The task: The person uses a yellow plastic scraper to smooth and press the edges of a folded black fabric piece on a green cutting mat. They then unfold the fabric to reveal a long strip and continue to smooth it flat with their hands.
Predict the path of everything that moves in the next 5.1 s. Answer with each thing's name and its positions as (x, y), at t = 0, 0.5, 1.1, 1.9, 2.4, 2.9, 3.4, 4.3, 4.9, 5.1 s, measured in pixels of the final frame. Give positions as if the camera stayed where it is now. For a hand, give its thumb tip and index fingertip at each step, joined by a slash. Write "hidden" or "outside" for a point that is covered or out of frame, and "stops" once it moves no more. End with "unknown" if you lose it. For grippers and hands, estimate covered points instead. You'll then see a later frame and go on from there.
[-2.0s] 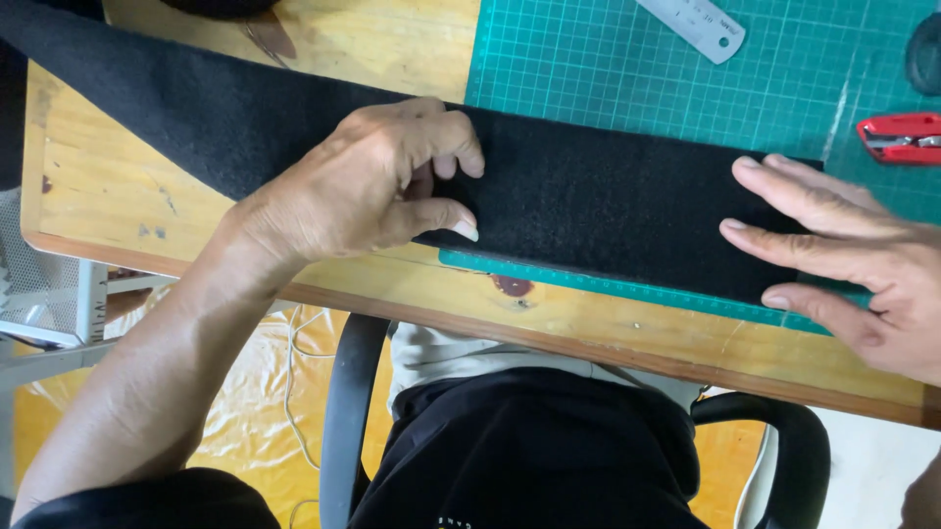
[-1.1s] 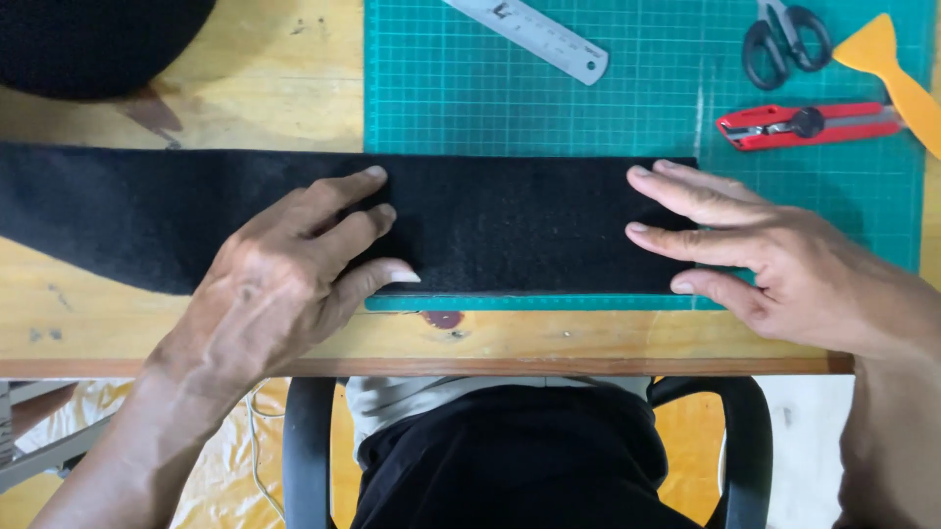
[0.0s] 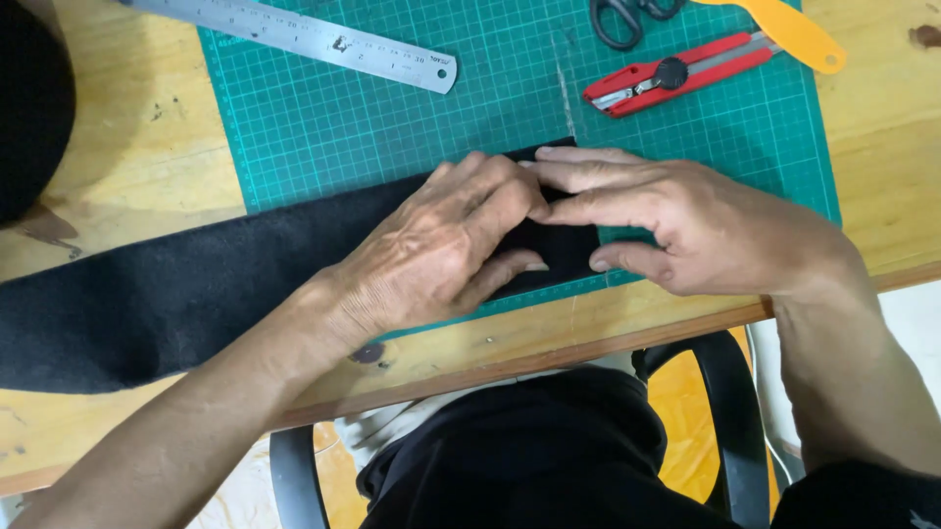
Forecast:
long black fabric strip: (301, 262) (289, 261) (288, 262) (303, 244) (301, 241) (280, 267) (244, 285) (217, 287) (194, 295) (191, 296)
left hand: (542, 259)/(544, 216) (545, 264)/(571, 181) (546, 264)/(561, 199) (553, 260)/(559, 194) (547, 262)/(555, 197) (547, 263)/(553, 200) (546, 260)/(556, 168) (417, 281)/(382, 196) (288, 308)/(254, 253) (287, 302)/(266, 256)
right hand: (594, 267)/(535, 217) (546, 244)/(576, 163) (564, 253)/(578, 192) (562, 256)/(587, 209) (606, 214)/(593, 201) (602, 214)/(607, 152) (492, 312)/(560, 138) (476, 279)/(523, 149) (466, 284)/(521, 154) (467, 284)/(522, 153)

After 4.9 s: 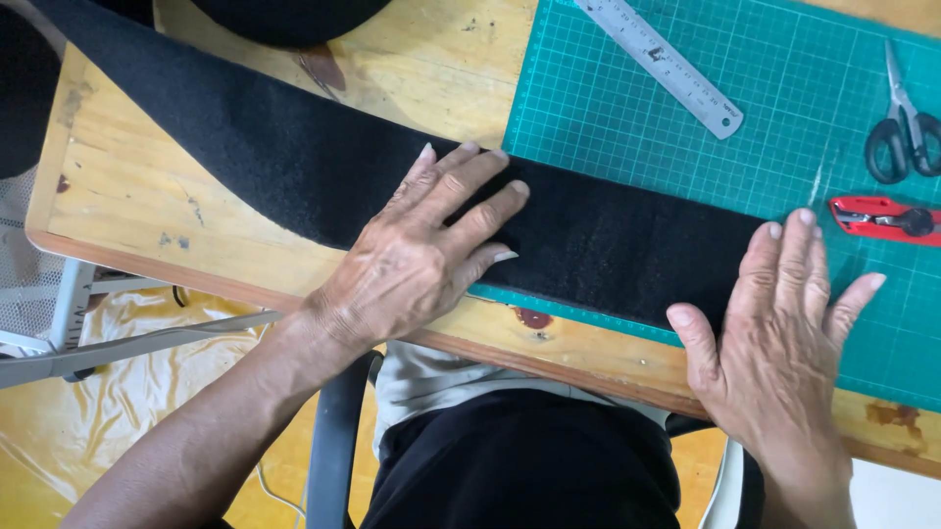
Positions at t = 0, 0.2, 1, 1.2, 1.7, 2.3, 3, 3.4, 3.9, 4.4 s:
right hand: (675, 310)/(769, 226) (674, 310)/(770, 226) (673, 312)/(773, 226) (674, 313)/(773, 227) (673, 312)/(773, 226) (671, 311)/(770, 225) (676, 310)/(768, 224) (677, 307)/(773, 222) (694, 306)/(768, 220) (693, 308)/(769, 223)

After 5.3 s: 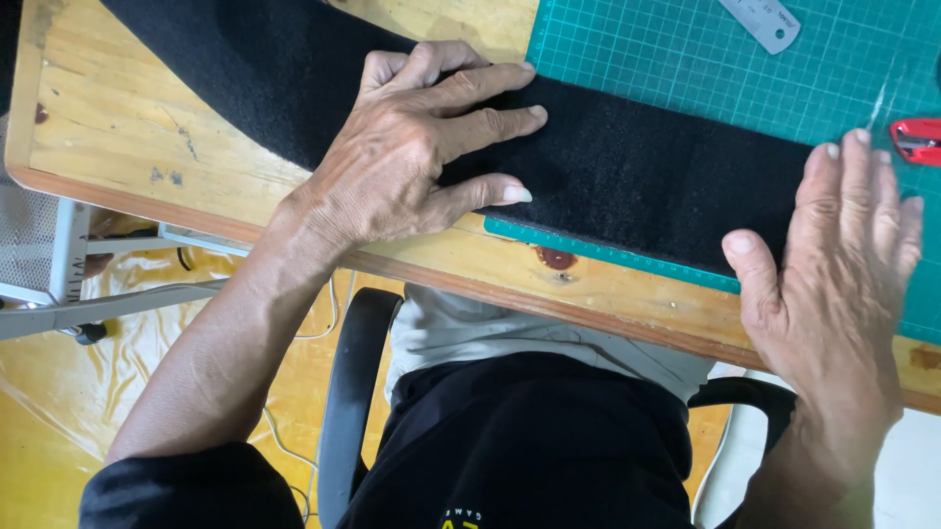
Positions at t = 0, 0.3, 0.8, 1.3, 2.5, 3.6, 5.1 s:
long black fabric strip: (448, 129) (447, 131) (470, 133) (479, 127) (468, 127) (562, 135) (588, 137)
left hand: (526, 196)/(540, 119) (527, 194)/(540, 119) (532, 190)/(548, 114) (546, 216)/(551, 118) (533, 199)/(545, 111) (768, 246)/(858, 189) (778, 261)/(866, 201)
right hand: (737, 242)/(828, 147) (741, 234)/(827, 147) (752, 250)/(786, 179) (765, 280)/(792, 197) (787, 261)/(790, 197) (934, 253)/outside (859, 259)/(896, 202)

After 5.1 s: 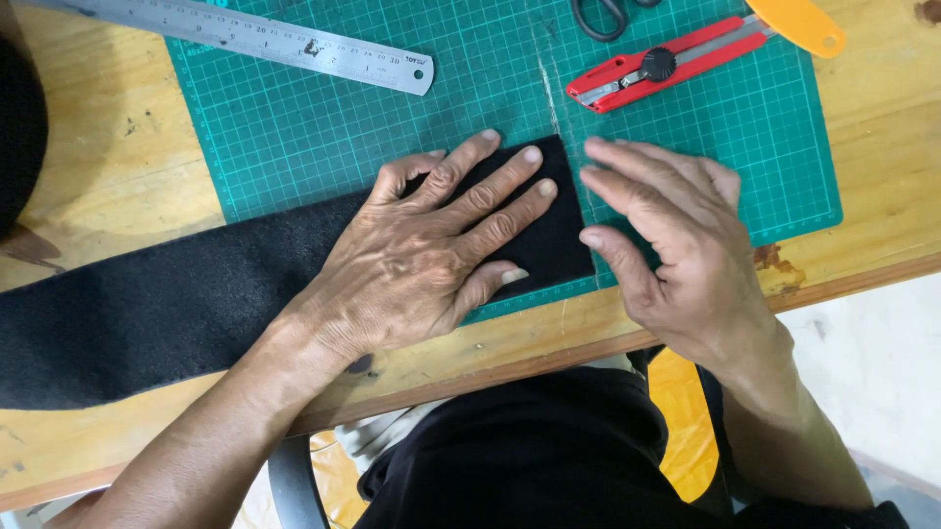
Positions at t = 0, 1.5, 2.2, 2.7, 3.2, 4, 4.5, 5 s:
long black fabric strip: (243, 294) (190, 309) (183, 310) (192, 317) (197, 312) (192, 310) (188, 305) (184, 313)
left hand: (521, 271)/(551, 187) (357, 291)/(342, 225) (276, 316)/(239, 281) (277, 339)/(242, 282) (284, 337)/(244, 277) (278, 338)/(239, 276) stops
right hand: (580, 238)/(585, 168) (461, 291)/(494, 163) (460, 291)/(488, 165) (448, 300)/(475, 172) (459, 293)/(480, 170) (459, 280)/(480, 167) (465, 277)/(485, 163) (508, 263)/(488, 168)

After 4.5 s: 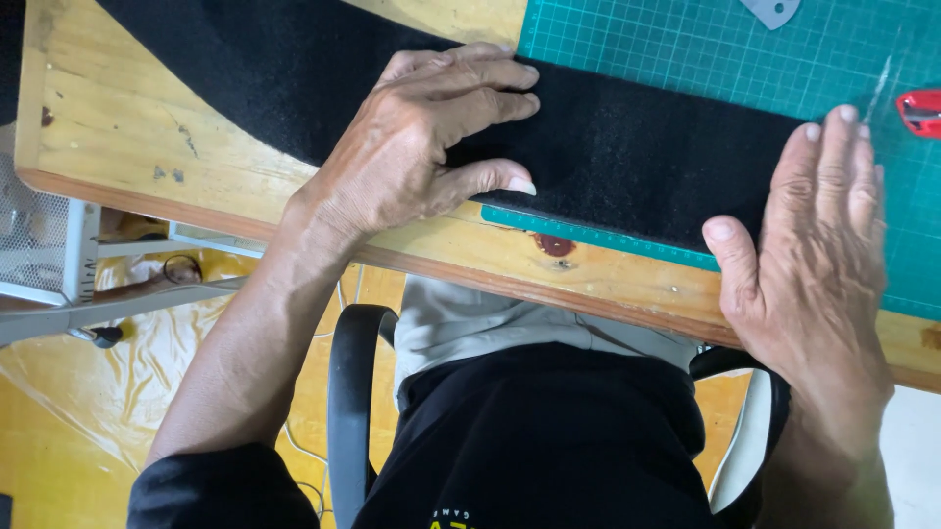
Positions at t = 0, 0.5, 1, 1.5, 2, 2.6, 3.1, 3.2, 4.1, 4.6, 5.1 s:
right hand: (716, 222)/(810, 126) (760, 230)/(821, 130) (770, 235)/(817, 134) (768, 237)/(806, 140) (770, 237)/(807, 138) (774, 234)/(809, 136) (767, 239)/(805, 151) (767, 240)/(807, 153) (750, 256)/(808, 150) (753, 249)/(813, 142) (756, 249)/(825, 145)

